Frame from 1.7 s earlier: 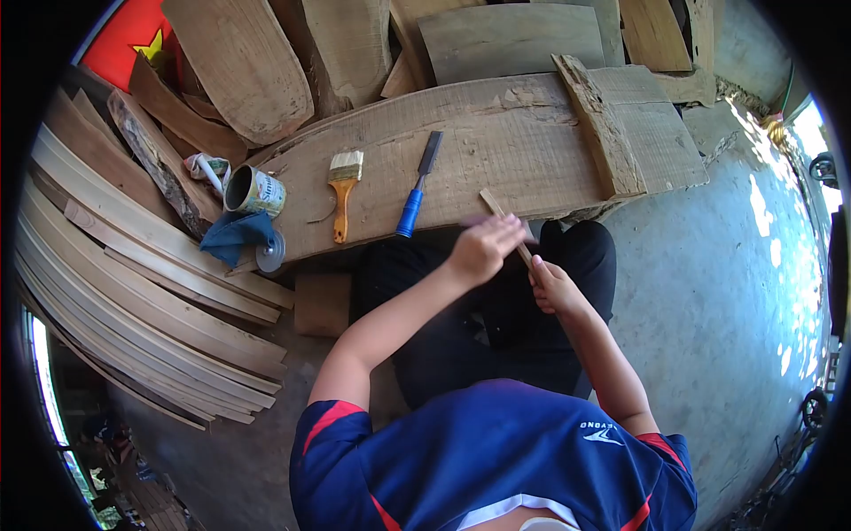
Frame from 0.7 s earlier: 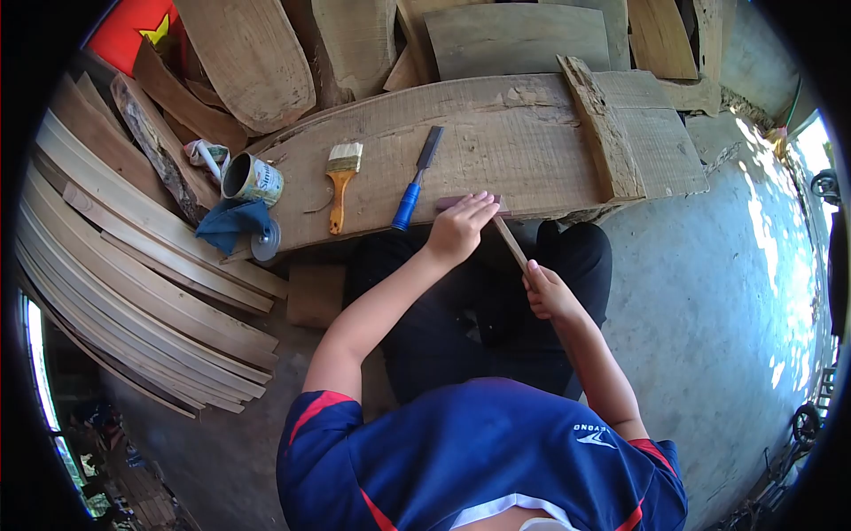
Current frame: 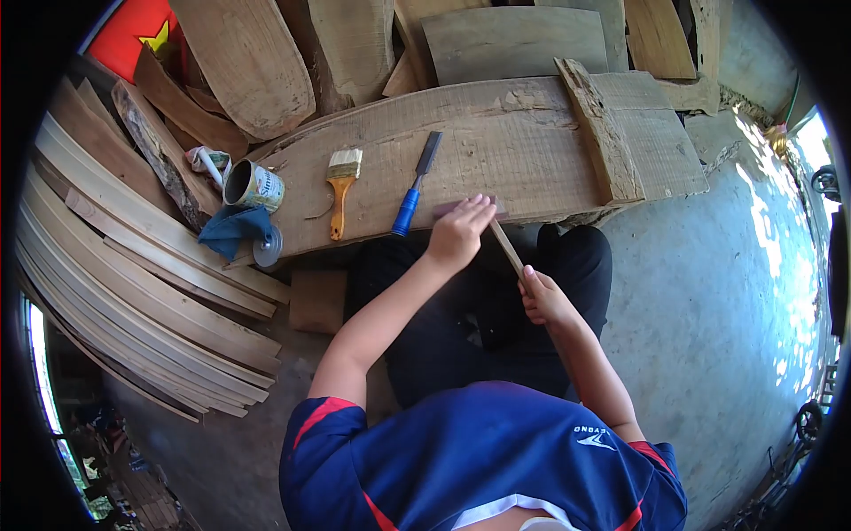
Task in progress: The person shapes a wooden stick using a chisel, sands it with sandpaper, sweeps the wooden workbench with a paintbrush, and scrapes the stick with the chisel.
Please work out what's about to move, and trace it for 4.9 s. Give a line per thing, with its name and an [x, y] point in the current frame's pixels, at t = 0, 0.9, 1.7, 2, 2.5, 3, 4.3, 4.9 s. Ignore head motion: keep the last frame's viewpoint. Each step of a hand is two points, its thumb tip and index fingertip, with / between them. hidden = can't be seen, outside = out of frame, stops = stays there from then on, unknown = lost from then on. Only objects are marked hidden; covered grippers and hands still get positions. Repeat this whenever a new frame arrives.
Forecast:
thin wooden stick: [517, 264] [574, 251] stops
folded purple sandpaper: [468, 208] [353, 191] [338, 167] stops
orange-handled paintbrush: [342, 187] [342, 187] [332, 170] [320, 162] [413, 199] [343, 191] [494, 138] [499, 138]
blue-handled chisel: [416, 185] [416, 185] [416, 185] [416, 185] [423, 178] [350, 169] [380, 155] [380, 155]
left hand: [483, 226]/[497, 214] [342, 199]/[330, 193] [339, 179]/[327, 179] [326, 167]/[309, 161] [421, 212]/[399, 203] [360, 194]/[337, 188] [495, 123]/[477, 125] [497, 129]/[491, 128]
right hand: [527, 264]/[524, 291] [582, 256]/[571, 278] [587, 249]/[576, 271] stops

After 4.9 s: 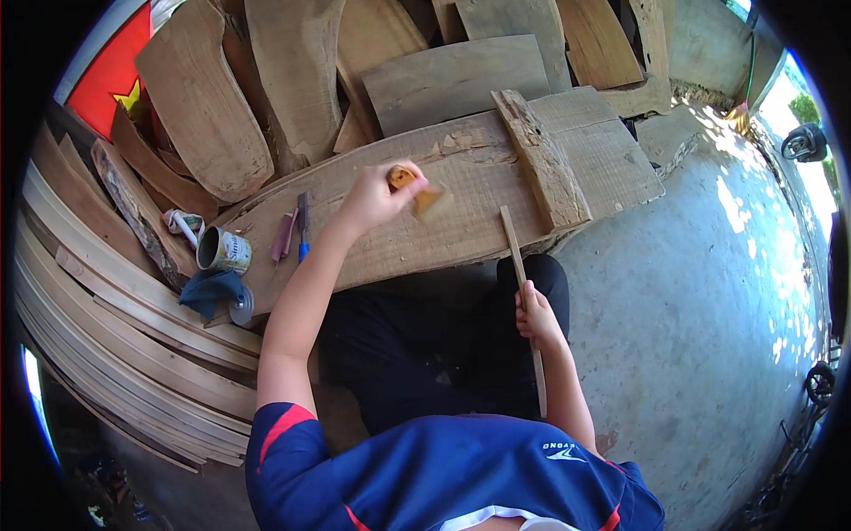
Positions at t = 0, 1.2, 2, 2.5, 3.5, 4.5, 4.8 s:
thin wooden stick: [523, 284] [524, 286] [524, 286] [522, 285] [514, 279] [403, 230] [432, 278]
orange-handled paintbrush: [418, 194] [395, 249] [381, 212] [413, 223] [339, 237] [329, 243] [329, 243]
left hand: [421, 182]/[418, 181] [393, 219]/[390, 221] [393, 221]/[387, 219] [415, 215]/[413, 215] [363, 269]/[350, 247] [388, 310]/[408, 314] [392, 322]/[387, 315]
right hand: [528, 280]/[519, 304] [528, 280]/[519, 303] [529, 279]/[520, 303] [527, 279]/[518, 302] [516, 277]/[511, 294] [431, 267]/[433, 256] [483, 266]/[492, 240]

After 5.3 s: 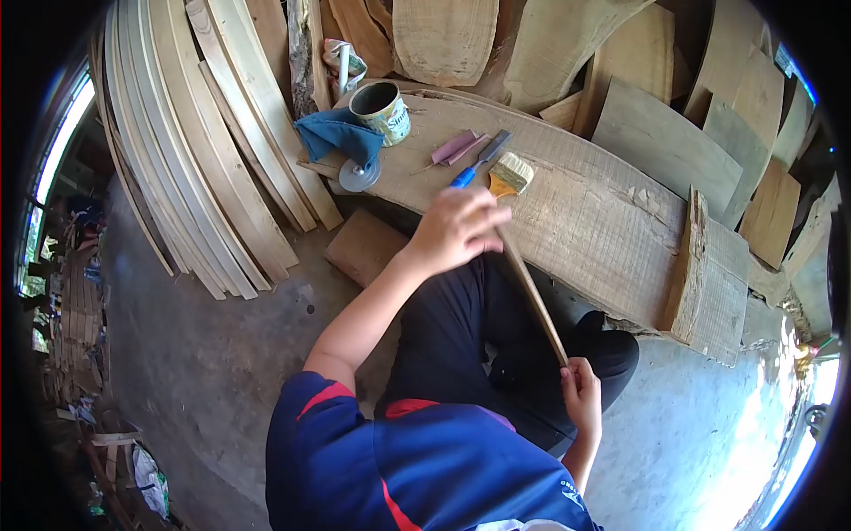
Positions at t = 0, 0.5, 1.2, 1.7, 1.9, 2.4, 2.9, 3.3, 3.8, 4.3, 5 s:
thin wooden stick: [529, 288] [578, 295] [581, 305] [583, 280] [578, 276] [579, 281] [577, 292] [578, 298] [588, 297] [593, 304] [590, 305]
blue-handled chisel: [476, 166] [474, 175] [456, 225] [542, 277] [539, 284] [547, 280] [561, 260] [559, 247] [568, 249] [579, 234] [586, 228]
left hand: [495, 243]/[503, 216] [466, 204]/[455, 191] [456, 244]/[445, 238] [524, 304]/[535, 273] [525, 311]/[532, 278] [539, 308]/[545, 275] [554, 291]/[563, 256] [555, 274]/[563, 246] [564, 270]/[572, 245] [578, 254]/[582, 231] [582, 248]/[587, 226]
right hand: [564, 369]/[566, 370] [576, 350]/[569, 351] [577, 340]/[567, 328] [572, 327]/[582, 308] [567, 322]/[576, 303] [570, 326]/[578, 307] [566, 338]/[575, 319] [566, 344]/[578, 324] [573, 343]/[588, 322] [579, 349]/[593, 328] [575, 353]/[589, 332]

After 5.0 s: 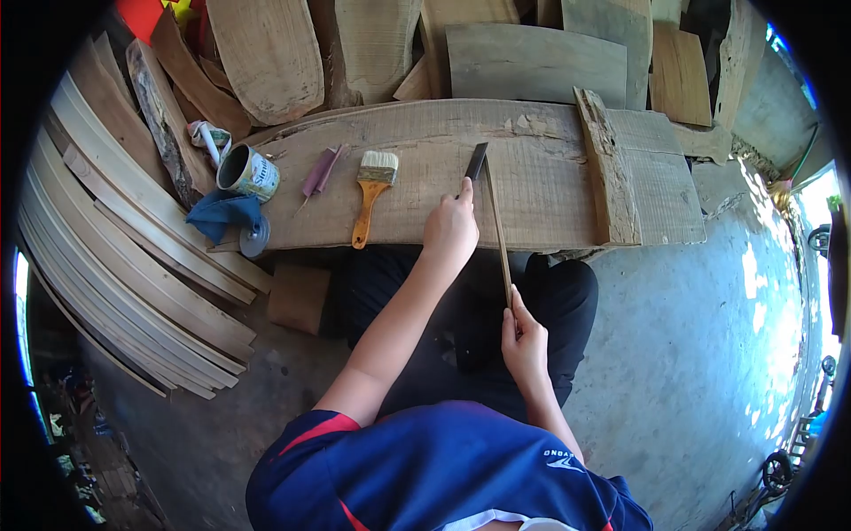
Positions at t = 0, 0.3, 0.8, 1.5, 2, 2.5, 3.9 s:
blue-handled chisel: [468, 185] [468, 203] [466, 191] [465, 206] [468, 209] [468, 229] [485, 222]
left hand: [469, 207]/[466, 183] [469, 225]/[466, 200] [468, 212]/[464, 189] [466, 228]/[461, 203] [468, 234]/[465, 207] [469, 255]/[467, 226] [478, 251]/[482, 217]

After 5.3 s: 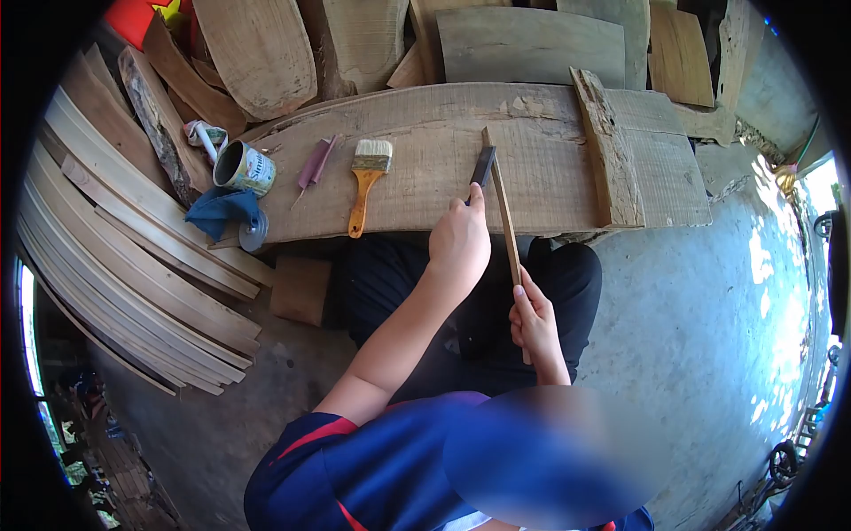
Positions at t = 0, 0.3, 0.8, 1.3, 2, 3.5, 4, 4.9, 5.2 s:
thin wooden stick: [511, 242] [510, 244] [509, 242] [511, 235] [525, 245] [531, 248] [580, 248] [566, 221] [557, 216]
blue-handled chisel: [473, 194] [470, 173] [472, 214] [480, 205] [492, 171] [452, 257] [447, 265] [418, 236] [418, 234]
left hand: [470, 221]/[469, 189] [471, 192]/[466, 169] [472, 239]/[469, 212] [476, 236]/[476, 199] [489, 192]/[489, 170] [452, 281]/[451, 250] [446, 285]/[445, 256] [415, 255]/[414, 232] [412, 256]/[414, 228]
right hand: [517, 288]/[517, 267] [517, 292]/[516, 272] [516, 292]/[517, 270] [512, 285]/[516, 262] [524, 293]/[528, 270] [531, 290]/[538, 262] [573, 304]/[580, 267] [586, 266]/[577, 245] unknown

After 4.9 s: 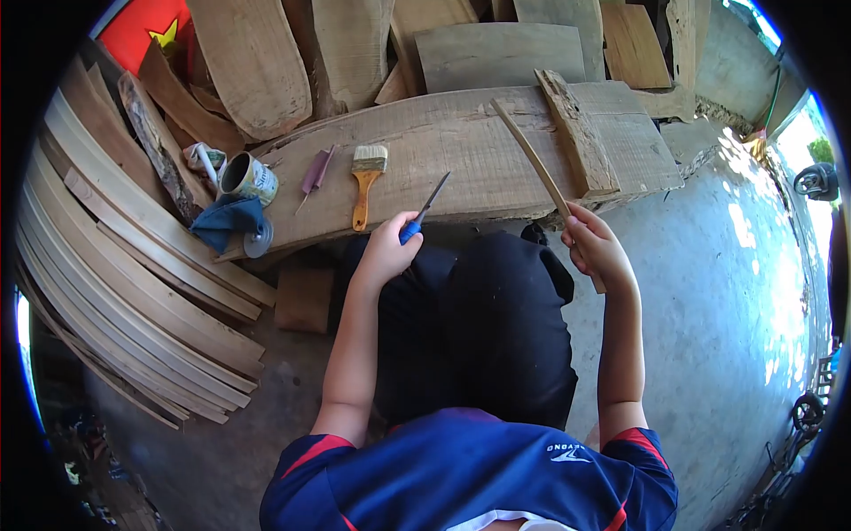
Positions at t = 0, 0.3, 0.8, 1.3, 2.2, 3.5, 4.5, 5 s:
thin wooden stick: [548, 183] [540, 183] [528, 183] [527, 185] [577, 170] [577, 151] [578, 161] [583, 167]
blue-handled chisel: [419, 219] [419, 218] [419, 219] [432, 178] [419, 192] [440, 125] [471, 117] [493, 109]
left hand: [418, 235]/[415, 217] [415, 238]/[415, 214] [417, 241]/[417, 218] [445, 171]/[441, 172] [430, 172]/[430, 190] [377, 96]/[425, 108] [456, 71]/[471, 94] [486, 74]/[496, 101]

